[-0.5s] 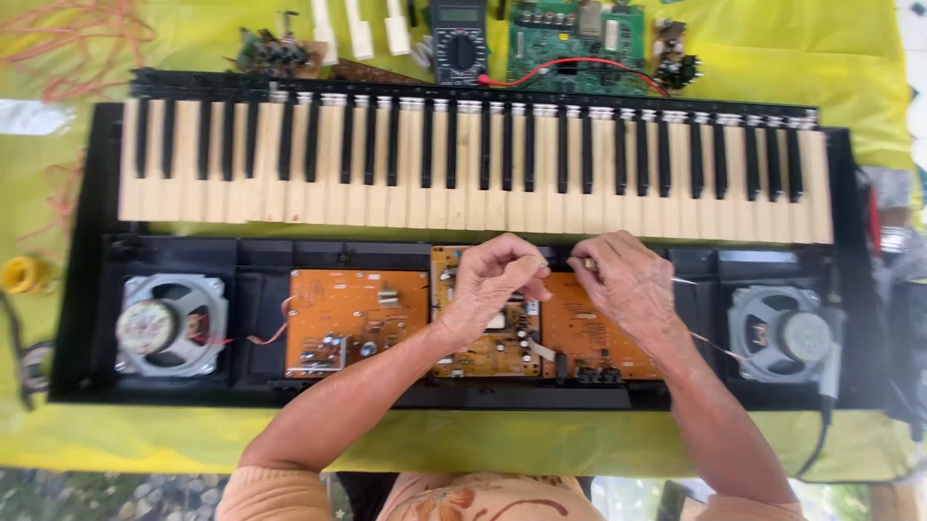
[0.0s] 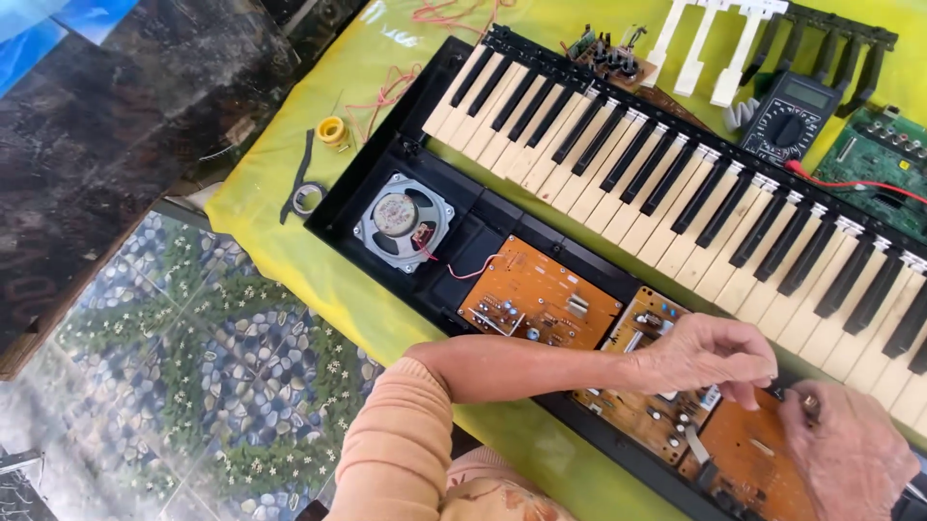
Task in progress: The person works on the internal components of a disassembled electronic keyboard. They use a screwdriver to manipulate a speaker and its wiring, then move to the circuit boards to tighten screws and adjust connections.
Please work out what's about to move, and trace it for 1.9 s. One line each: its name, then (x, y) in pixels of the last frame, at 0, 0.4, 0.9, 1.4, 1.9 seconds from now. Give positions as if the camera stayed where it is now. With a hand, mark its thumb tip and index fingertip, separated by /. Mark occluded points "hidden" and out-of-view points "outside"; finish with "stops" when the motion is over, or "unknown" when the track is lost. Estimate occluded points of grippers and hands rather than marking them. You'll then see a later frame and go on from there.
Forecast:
right hand: (790, 393)/(804, 401) (783, 391)/(794, 405) (769, 370)/(780, 367) (782, 358)/(785, 362) (772, 368)/(785, 365)

